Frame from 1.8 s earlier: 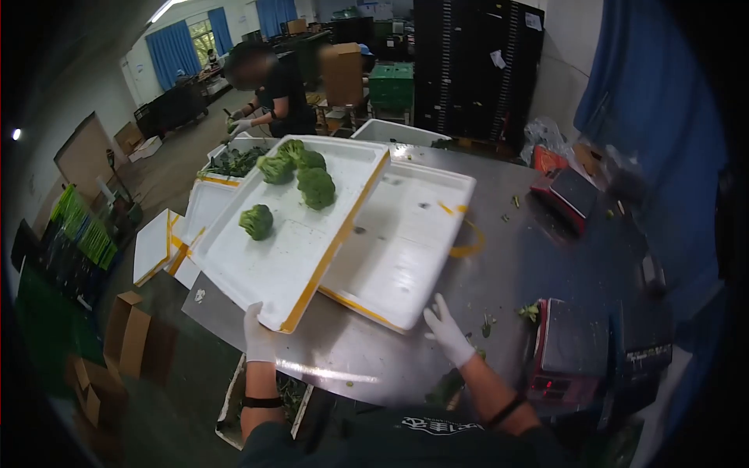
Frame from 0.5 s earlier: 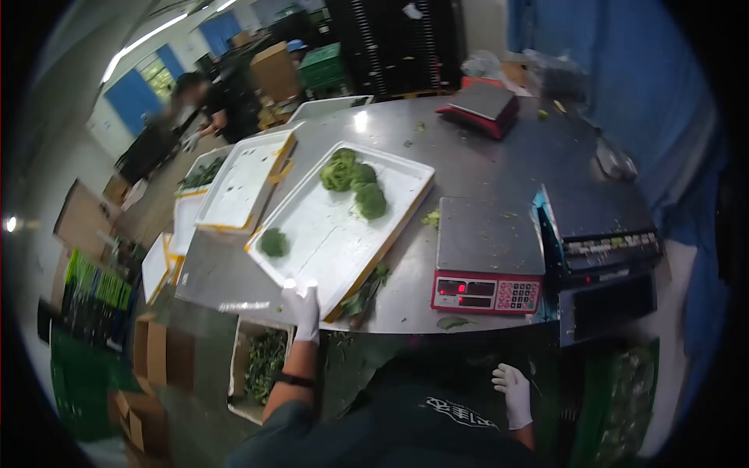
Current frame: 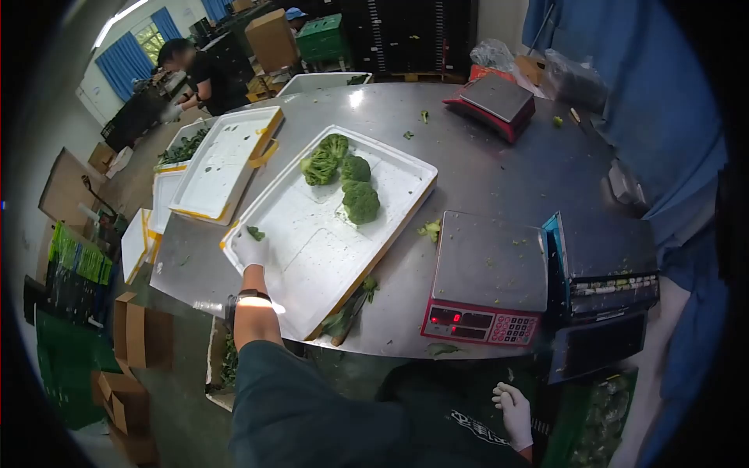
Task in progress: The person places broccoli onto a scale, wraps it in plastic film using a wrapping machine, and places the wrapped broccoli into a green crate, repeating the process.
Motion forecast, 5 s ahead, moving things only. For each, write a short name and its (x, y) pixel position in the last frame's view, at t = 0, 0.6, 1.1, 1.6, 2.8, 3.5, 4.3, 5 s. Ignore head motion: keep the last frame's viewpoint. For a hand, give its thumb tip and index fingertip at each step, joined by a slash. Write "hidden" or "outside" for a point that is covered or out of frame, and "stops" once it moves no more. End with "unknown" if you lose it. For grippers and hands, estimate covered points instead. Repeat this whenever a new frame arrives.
small broccoli head: (252, 238) (480, 264) (494, 262) (506, 257) (522, 274) (643, 261) (633, 251) (633, 251)
large broccoli head: (360, 202) (360, 202) (362, 204) (382, 209) (466, 260) (622, 253) stops
left hand: (268, 235)/(250, 224) (470, 278)/(486, 237) (370, 187)/(335, 166) (391, 206)/(370, 185) (470, 273)/(451, 227) (628, 275)/(621, 227) (595, 264)/(595, 246) (585, 290)/(581, 284)
right hand: (505, 394)/(500, 386) (495, 331)/(506, 300) (486, 288)/(512, 242) (509, 271)/(525, 240) (524, 289)/(547, 252) (642, 272)/(652, 248) (656, 276)/(658, 261) (657, 289)/(655, 282)

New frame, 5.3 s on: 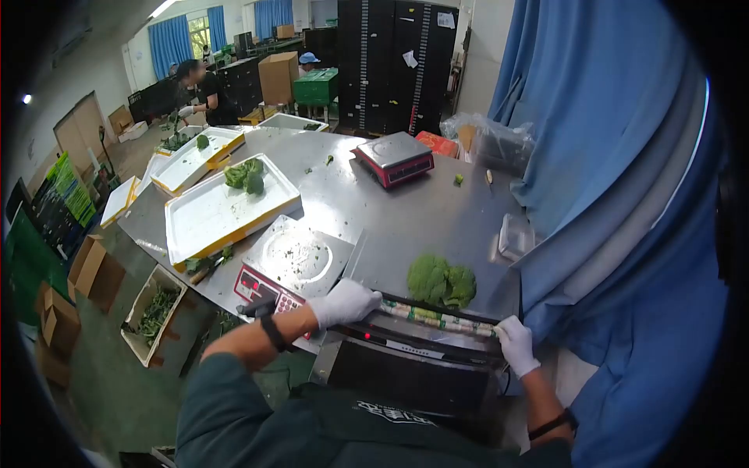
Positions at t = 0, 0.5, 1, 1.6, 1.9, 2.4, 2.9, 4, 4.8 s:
small broccoli head: (458, 285) (458, 285) (463, 285) (420, 412) (423, 401) (428, 407) (375, 429) (413, 450) (472, 467)
large broccoli head: (428, 278) (428, 278) (434, 281) (389, 397) (393, 387) (389, 401) (338, 406) (378, 458) outside
clear plastic film sheet: (438, 321) (442, 261) (447, 281) (408, 400) (410, 392) (411, 403) (356, 417) (396, 459) outside
left hand: (374, 306)/(368, 303) (392, 217)/(400, 220) (424, 301)/(428, 247) (394, 369)/(385, 392) (357, 385)/(357, 390) (366, 367)/(353, 384) (345, 372)/(361, 355) (383, 434)/(401, 417) outside
right hand: (497, 330)/(499, 333) (500, 255)/(501, 255) (457, 299)/(472, 263) (433, 387)/(410, 407) (450, 414)/(445, 414) (475, 394)/(467, 407) (373, 392)/(355, 403) outside/(417, 449) outside

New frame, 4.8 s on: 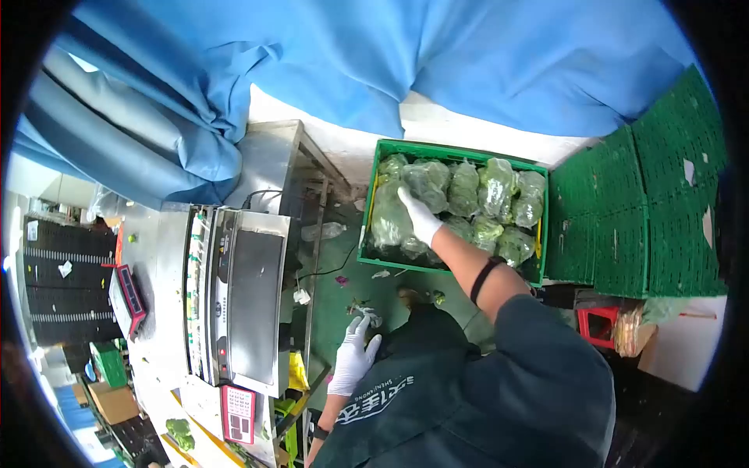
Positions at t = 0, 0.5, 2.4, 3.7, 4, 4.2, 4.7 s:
small broccoli head: (392, 199) (390, 184) hidden hidden hidden hidden hidden
large broccoli head: (390, 227) (384, 209) hidden hidden hidden hidden hidden
pale-stemmed broccoli head: (186, 441) (186, 441) (186, 441) hidden (206, 462) (207, 465) (216, 466)
clear plastic film sheet: (391, 213) (387, 196) hidden hidden hidden hidden hidden
left hand: (377, 338)/(364, 318) (363, 348)/(351, 332) unknown
right hand: (405, 189)/(400, 199) (388, 196)/(385, 209) unknown

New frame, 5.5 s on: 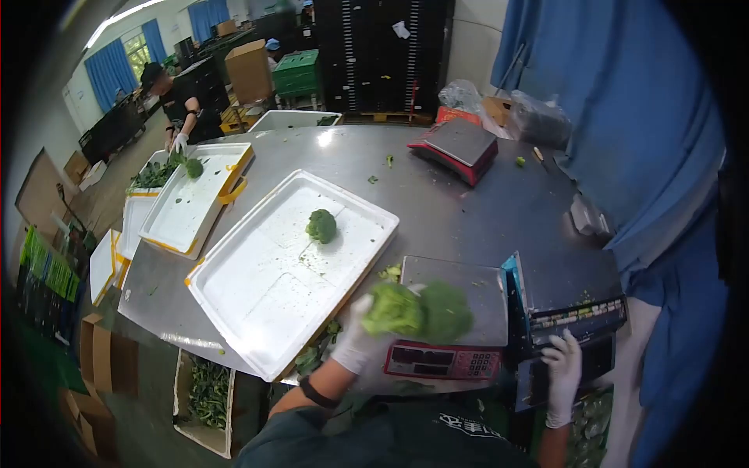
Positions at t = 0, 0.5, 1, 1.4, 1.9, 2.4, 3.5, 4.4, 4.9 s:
pale-stemmed broccoli head: (393, 310) (540, 352) (570, 272) (566, 280) (571, 281) (574, 284) (575, 284) (570, 285) (568, 281)
round broccoli head: (442, 312) (586, 356) (616, 279) (605, 280) (603, 280) (608, 286) (604, 281) (600, 282) (596, 274)
left hand: (367, 298)/(405, 286) (552, 337)/(558, 334) (586, 285)/(582, 255) (576, 298)/(570, 263) (583, 299)/(570, 271) (585, 286)/(575, 268) (589, 283)/(578, 264) (580, 300)/(583, 265) (581, 297)/(565, 267)
right hand: (553, 356)/(568, 330) (603, 369)/(593, 338) (614, 284)/(626, 264) (611, 284)/(616, 264) (611, 281)/(611, 267) (608, 275)/(610, 274) (604, 295)/(613, 261) (599, 297)/(609, 262) (598, 285)/(608, 270)

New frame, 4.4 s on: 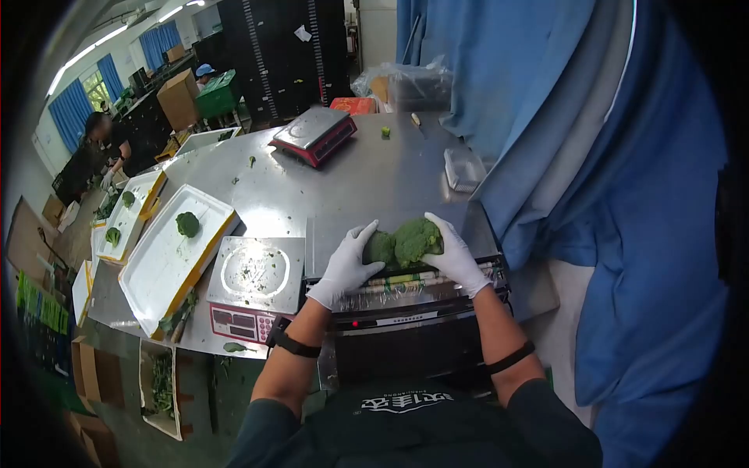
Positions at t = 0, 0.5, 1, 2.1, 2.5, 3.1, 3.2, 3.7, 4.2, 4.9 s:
red digital scale: (255, 287) (255, 287) (255, 287) (255, 287) (255, 287) (255, 287) (255, 287) (255, 287) (256, 286) (253, 271)
left hand: (380, 264)/(374, 222) (388, 261)/(359, 227) (392, 264)/(376, 231) unknown
right hand: (422, 260)/(430, 214) (421, 245)/(442, 226) (423, 251)/(435, 213) (426, 252)/(435, 213) stops

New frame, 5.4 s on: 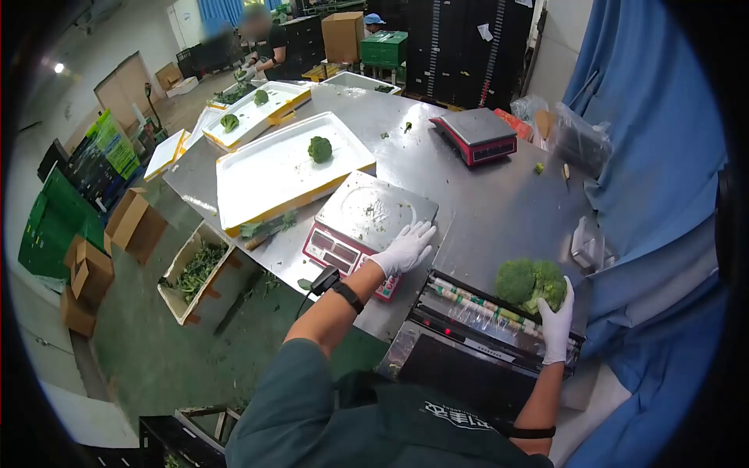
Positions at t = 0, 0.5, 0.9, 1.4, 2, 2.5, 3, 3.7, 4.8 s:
pale-stemmed broccoli head: (515, 281) (515, 281) (515, 281) (515, 281) (515, 281) (515, 281) (515, 281) (515, 281) (448, 395)
round broccoli head: (547, 284) (548, 285) (547, 286) (548, 284) (544, 285) (544, 285) (544, 285) (544, 285) (482, 412)
clear plastic film sheet: hidden hidden hidden hidden hidden hidden (518, 328) (546, 271) (472, 400)
left hand: (428, 246)/(432, 225) (346, 210)/(338, 191) (402, 218)/(400, 199) (296, 223)/(290, 233) (503, 289)/(500, 255) (441, 280)/(447, 262) (452, 295)/(453, 290) (499, 203)/(504, 211) (465, 370)/(447, 393)
right hand: (542, 303)/(565, 277) (542, 303)/(564, 277) (542, 305)/(564, 279) (541, 301)/(562, 275) (548, 307)/(567, 285) (576, 345)/(582, 331) (572, 349)/(569, 342) (604, 265)/(604, 268) (497, 389)/(478, 417)

